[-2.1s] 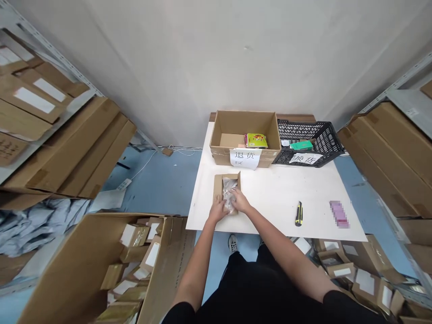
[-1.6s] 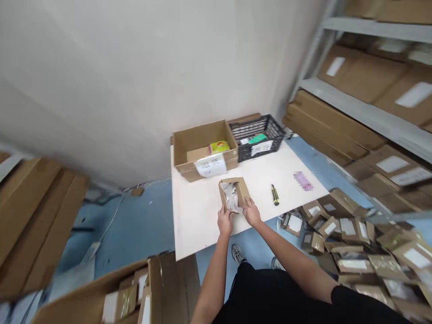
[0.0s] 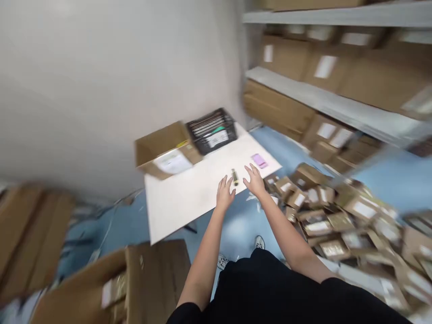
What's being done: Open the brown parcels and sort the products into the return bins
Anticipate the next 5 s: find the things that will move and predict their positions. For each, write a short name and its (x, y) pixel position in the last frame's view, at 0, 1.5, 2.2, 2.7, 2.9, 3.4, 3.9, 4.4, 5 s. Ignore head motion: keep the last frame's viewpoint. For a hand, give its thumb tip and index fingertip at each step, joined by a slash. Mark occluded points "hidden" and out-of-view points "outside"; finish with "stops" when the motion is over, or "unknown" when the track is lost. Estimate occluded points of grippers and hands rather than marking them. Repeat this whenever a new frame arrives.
taped brown parcel with white label: hidden outside (165, 200) (195, 188) (192, 188) (193, 184) (197, 182) stops
black and yellow utility knife: (235, 177) (235, 177) (235, 177) (235, 177) (235, 177) (235, 177) (224, 175) (193, 177) (202, 187)
left hand: (234, 190)/(233, 178) outside (165, 214)/(160, 203) (192, 201)/(188, 192) (183, 190)/(179, 181) (197, 191)/(188, 184) (196, 192)/(193, 180) stops
right hand: (244, 180)/(243, 167) outside (178, 204)/(171, 195) (205, 193)/(200, 188) (199, 185)/(199, 183) (212, 175)/(213, 170) (221, 178)/(225, 174) (193, 180)/(192, 174) (201, 193)/(200, 186)

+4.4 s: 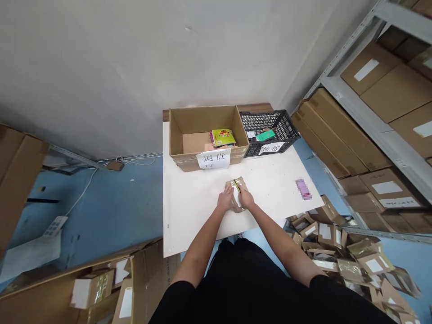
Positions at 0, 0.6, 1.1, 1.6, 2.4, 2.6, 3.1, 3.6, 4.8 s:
taped brown parcel with white label: (236, 193) (239, 193) (251, 195) stops
black and yellow utility knife: (239, 189) (251, 207) (267, 188) (269, 187) (272, 198) (275, 199) (260, 179) (264, 189) (272, 193)
left hand: (236, 208)/(235, 188) (237, 207)/(236, 188) (259, 203)/(246, 195) (256, 203)/(252, 192) (256, 202)/(251, 192) (257, 202)/(251, 192) (249, 202)/(241, 197) (252, 206)/(253, 192) (257, 200)/(253, 193)
right hand: (240, 193)/(237, 184) (252, 216)/(246, 204) (263, 193)/(269, 184) (270, 190)/(269, 186) (273, 200)/(272, 200) (277, 199)/(275, 200) (256, 183)/(261, 180) (259, 196)/(265, 189) (273, 196)/(270, 192)

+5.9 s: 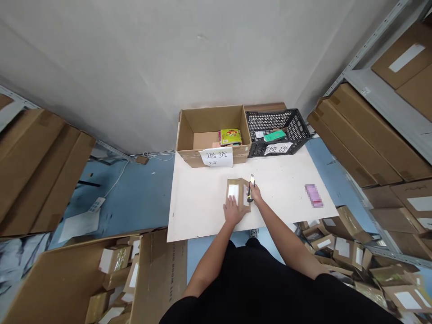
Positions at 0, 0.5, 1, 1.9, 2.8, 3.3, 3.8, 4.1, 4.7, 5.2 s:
taped brown parcel with white label: (238, 194) (222, 197) (209, 202) (222, 195) (240, 194) (240, 195) (244, 194) (238, 188) (238, 190) (243, 193)
black and yellow utility knife: (250, 190) (234, 197) (218, 199) (232, 207) (262, 188) (258, 199) (260, 201) (254, 180) (258, 179) (261, 192)
left hand: (244, 210)/(232, 196) (215, 213)/(216, 203) (208, 217)/(207, 195) (224, 209)/(217, 190) (243, 203)/(243, 193) (243, 203)/(242, 194) (237, 194)/(236, 185) (234, 202)/(232, 194) (244, 206)/(242, 194) (249, 203)/(246, 192)
right hand: (250, 182)/(249, 186) (233, 188)/(233, 194) (214, 195)/(215, 196) (230, 213)/(230, 207) (259, 191)/(262, 185) (258, 202)/(255, 195) (254, 202)/(265, 196) (245, 180)/(258, 176) (251, 185)/(260, 176) (262, 195)/(259, 187)

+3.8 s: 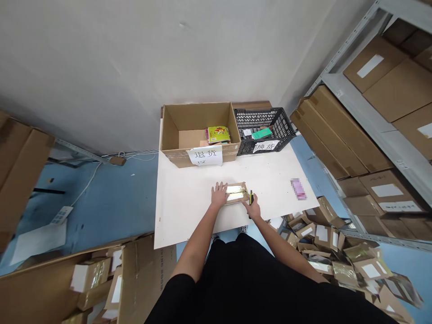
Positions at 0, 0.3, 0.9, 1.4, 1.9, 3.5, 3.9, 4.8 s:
black and yellow utility knife: (251, 199) (244, 178) (248, 177) (252, 190) (257, 193) (261, 194) stops
left hand: (229, 194)/(227, 184) (225, 202)/(223, 194) (235, 205)/(233, 193) (240, 201)/(237, 191) (240, 199)/(236, 189) (221, 203)/(220, 194) (226, 214)/(230, 213) (223, 215)/(229, 213)
right hand: (245, 200)/(255, 194) (236, 179)/(248, 174) (241, 183)/(250, 174) (253, 193)/(250, 186) (256, 196)/(255, 191) unknown

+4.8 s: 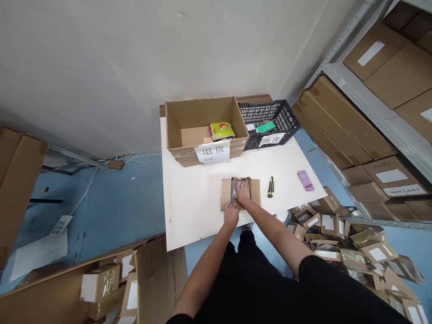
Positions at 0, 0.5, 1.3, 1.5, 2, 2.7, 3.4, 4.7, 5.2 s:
taped brown parcel with white label: (240, 193) (239, 192) (238, 193) (238, 192) (240, 192) (234, 191) (220, 189) (224, 186) (212, 187)
clear bubble wrap sheet: (236, 191) (235, 189) (235, 189) (235, 189) (235, 190) (235, 191) (229, 190) (224, 185) (235, 171)
left hand: (235, 210)/(240, 209) (235, 210)/(241, 208) (234, 210)/(240, 209) (235, 211)/(241, 209) (235, 212)/(243, 209) (226, 195)/(220, 186) (221, 197)/(214, 186) (218, 195)/(211, 185) (207, 195)/(198, 187)
right hand: (234, 199)/(237, 183) (233, 196)/(234, 185) (232, 196)/(231, 189) (234, 195)/(236, 188) (236, 194)/(237, 187) (239, 196)/(236, 189) (231, 197)/(229, 187) (225, 194)/(221, 180) (245, 182)/(245, 167)

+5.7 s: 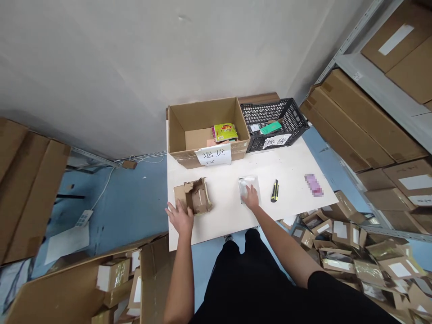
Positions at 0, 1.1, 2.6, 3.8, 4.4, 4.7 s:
clear bubble wrap sheet: (248, 188) (265, 191) (265, 191) (265, 191) (261, 187) (264, 187)
green, white and yellow product packet: hidden (250, 189) (265, 142) (222, 134) (206, 135) (206, 135)
left hand: (190, 207)/(179, 198) (251, 193)/(249, 191) (290, 164)/(271, 138) (212, 131)/(200, 119) (253, 193)/(246, 186) (252, 199)/(250, 194)
right hand: (244, 196)/(245, 187) (257, 196)/(255, 187) (312, 154)/(301, 134) (250, 133)/(253, 124) (279, 195)/(282, 189) (278, 195)/(278, 188)

